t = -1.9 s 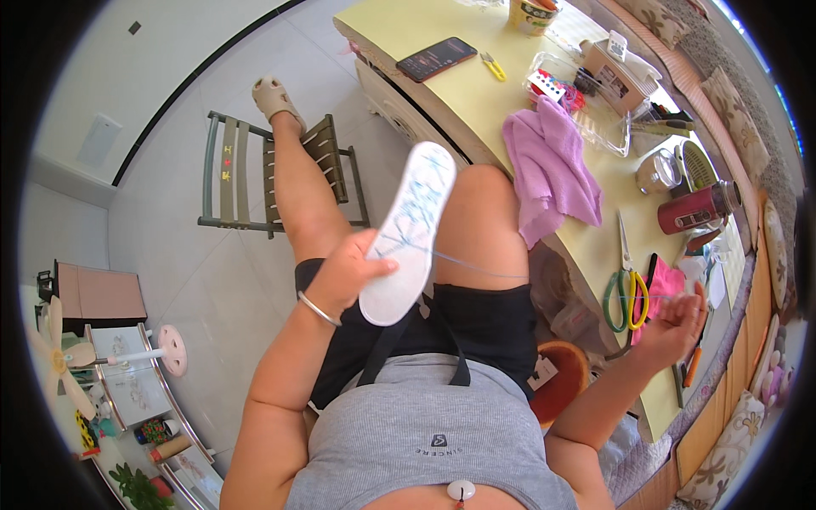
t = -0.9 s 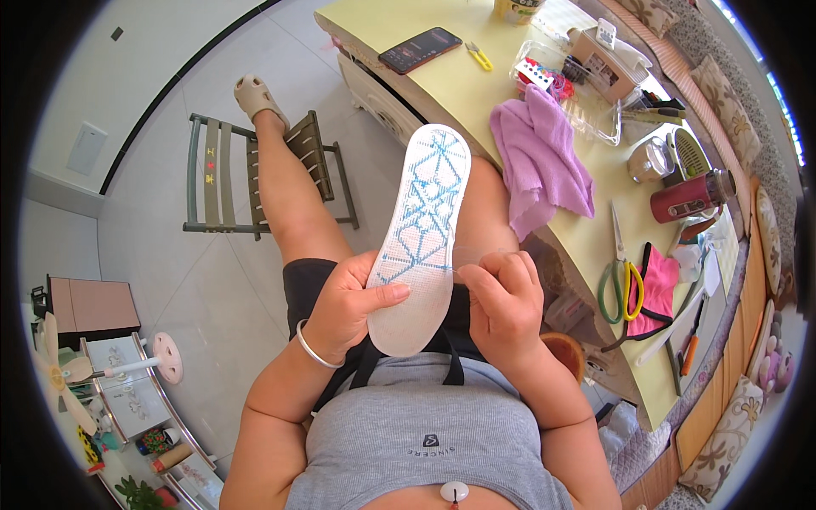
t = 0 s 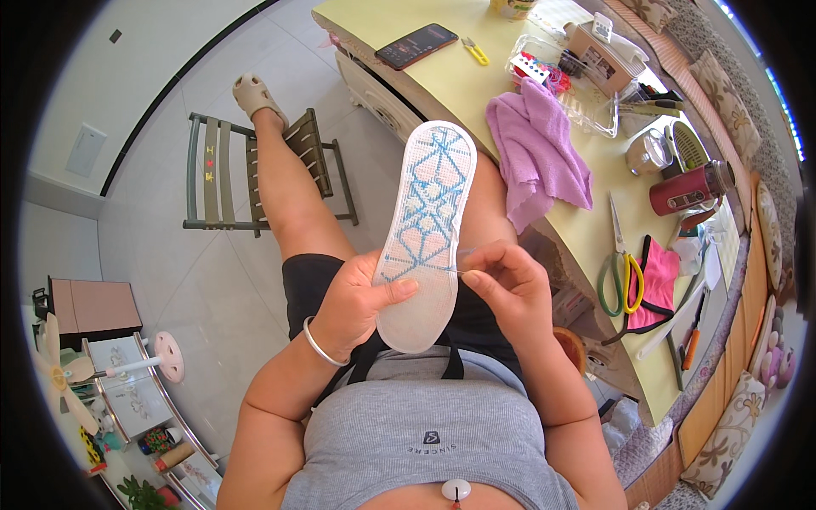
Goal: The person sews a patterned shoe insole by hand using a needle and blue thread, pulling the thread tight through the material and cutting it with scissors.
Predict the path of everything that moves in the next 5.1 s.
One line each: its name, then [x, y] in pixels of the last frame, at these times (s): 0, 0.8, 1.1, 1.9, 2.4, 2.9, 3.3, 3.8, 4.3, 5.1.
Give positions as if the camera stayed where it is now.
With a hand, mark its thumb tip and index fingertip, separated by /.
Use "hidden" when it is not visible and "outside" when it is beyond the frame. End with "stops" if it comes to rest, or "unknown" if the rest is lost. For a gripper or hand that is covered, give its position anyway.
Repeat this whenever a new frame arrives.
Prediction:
patterned shoe insole: [427, 236] [432, 241] [414, 235] [424, 238] [427, 238] [427, 242] [431, 243] [429, 247] [431, 248] [433, 261]
needle with blue thread: [459, 270] [463, 274] [477, 266] [465, 275] [464, 274] [462, 273] [460, 277] [460, 275] [459, 266] [475, 258]
left hand: [414, 286]/[429, 257] [418, 287]/[432, 260] [404, 278]/[418, 253] [413, 286]/[426, 260] [413, 288]/[428, 260] [415, 291]/[429, 263] [418, 295]/[432, 267] [421, 294]/[435, 266] [416, 278]/[419, 272] [430, 286]/[430, 279]
right hand: [468, 275]/[473, 270] [475, 278]/[477, 277] [496, 276]/[500, 275] [480, 280]/[485, 281] [480, 280]/[486, 280] [474, 277]/[478, 275] [471, 282]/[474, 280] [470, 279]/[472, 276] [472, 269]/[474, 260] [456, 275]/[455, 271]

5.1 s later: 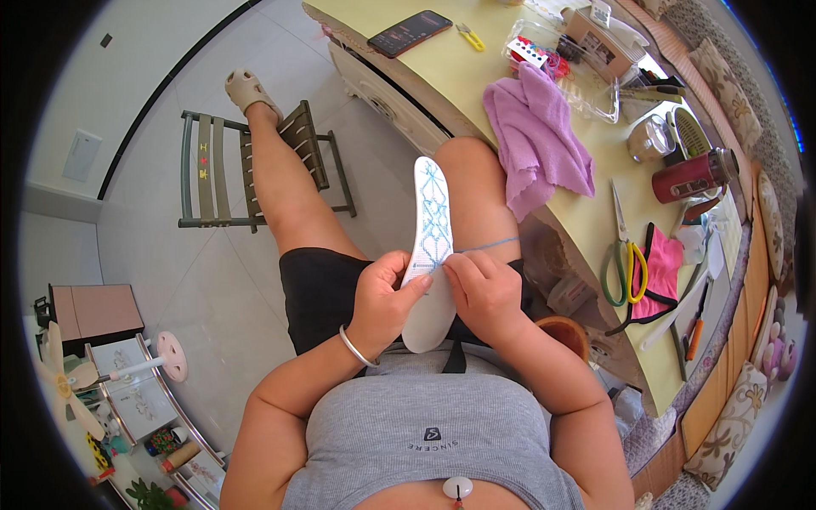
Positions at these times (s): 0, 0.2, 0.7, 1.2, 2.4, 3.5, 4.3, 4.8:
patterned shoe insole: [431, 252] [439, 255] [446, 257] [464, 250] [377, 194] [338, 171] [330, 184] [310, 203]
needle with blue thread: [474, 249] [477, 249] [484, 247] [489, 272] [470, 192] [381, 199] [412, 181] [507, 340]
left hand: [429, 279]/[429, 271] [433, 280]/[434, 273] [441, 287]/[443, 274] [437, 288]/[433, 275] [390, 241]/[395, 230] [349, 215]/[354, 202] [335, 204]/[337, 199] [316, 209]/[317, 208]
right hand: [455, 267]/[454, 262] [460, 269]/[458, 264] [466, 276]/[465, 267] [363, 279]/[362, 273] [515, 165]/[508, 166] [392, 193]/[397, 172] [547, 161]/[532, 153] unknown

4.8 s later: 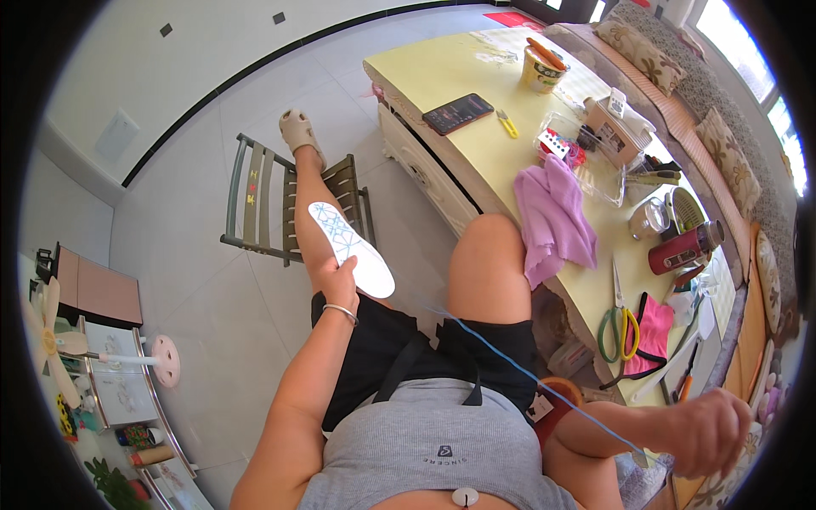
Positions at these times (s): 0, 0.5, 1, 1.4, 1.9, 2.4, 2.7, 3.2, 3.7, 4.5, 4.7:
patterned shoe insole: [349, 250] [430, 257] [483, 288] [496, 288] stops
needle with blue thread: [523, 370] [472, 373] [536, 351] [522, 354] [463, 345] [511, 298] [497, 299] [474, 306] [485, 303] [498, 298] [497, 298]
small yellow thread snips: [507, 124] [507, 124] [507, 124] [507, 124] [507, 124] [507, 124] [507, 124] [501, 117] [504, 102] [520, 306] [516, 303]
left hand: [354, 256]/[355, 256] [431, 279]/[435, 272] [472, 304]/[460, 279] [488, 316]/[479, 295] [478, 295]/[476, 288] [512, 304]/[509, 297] [486, 289]/[480, 285] [451, 294]/[456, 283] [485, 302]/[479, 289] [491, 297]/[487, 296] [491, 297]/[486, 296]
right hand: [728, 463]/[720, 459] [653, 396]/[645, 404] [603, 319]/[609, 315] [534, 323]/[538, 317] [501, 325]/[515, 313] [515, 302]/[512, 298] [520, 218]/[519, 209] [502, 125]/[507, 123] [502, 118]/[503, 121] [525, 319]/[534, 303] [519, 317]/[529, 303]

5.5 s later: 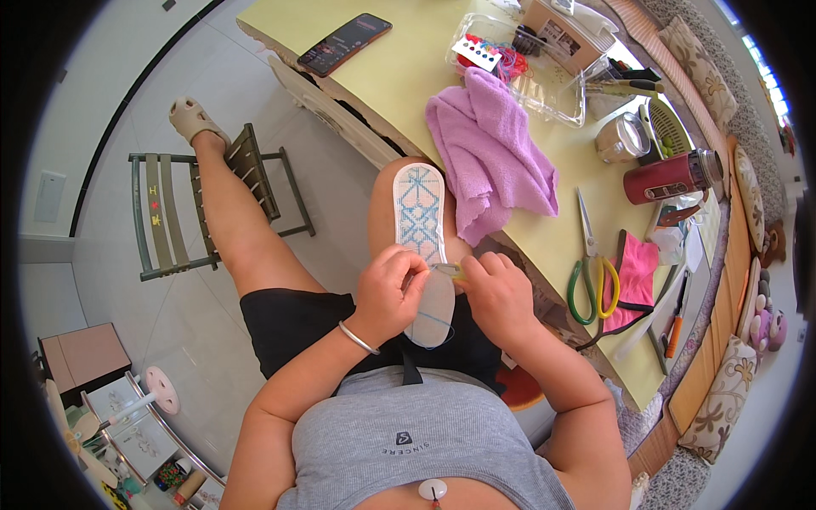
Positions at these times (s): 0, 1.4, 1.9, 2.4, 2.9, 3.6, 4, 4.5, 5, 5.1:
patterned shoe insole: [422, 251] [422, 251] [422, 251] [422, 251] [422, 251] [243, 241] [303, 268] [349, 289] stops
needle with blue thread: [430, 272] [441, 343] [459, 311] [503, 278] [517, 321] hidden hidden hidden hidden hidden
small yellow thread snips: [454, 272] [567, 222] stops
left hand: [425, 274]/[419, 271] [425, 374]/[433, 360] [324, 305]/[326, 309] [304, 279]/[306, 282] [383, 291]/[401, 260] [213, 238]/[220, 230] [256, 267]/[273, 255] [312, 283]/[329, 273] [351, 315]/[353, 284] [352, 316]/[354, 286]
right hand: [463, 282]/[471, 270] [447, 325]/[444, 324] [676, 292]/[673, 283] [702, 321]/[706, 312] [733, 394]/[735, 386] [726, 352]/[731, 342] [515, 295]/[516, 276] [378, 338]/[377, 333] [386, 338]/[388, 334] [388, 339]/[390, 335]

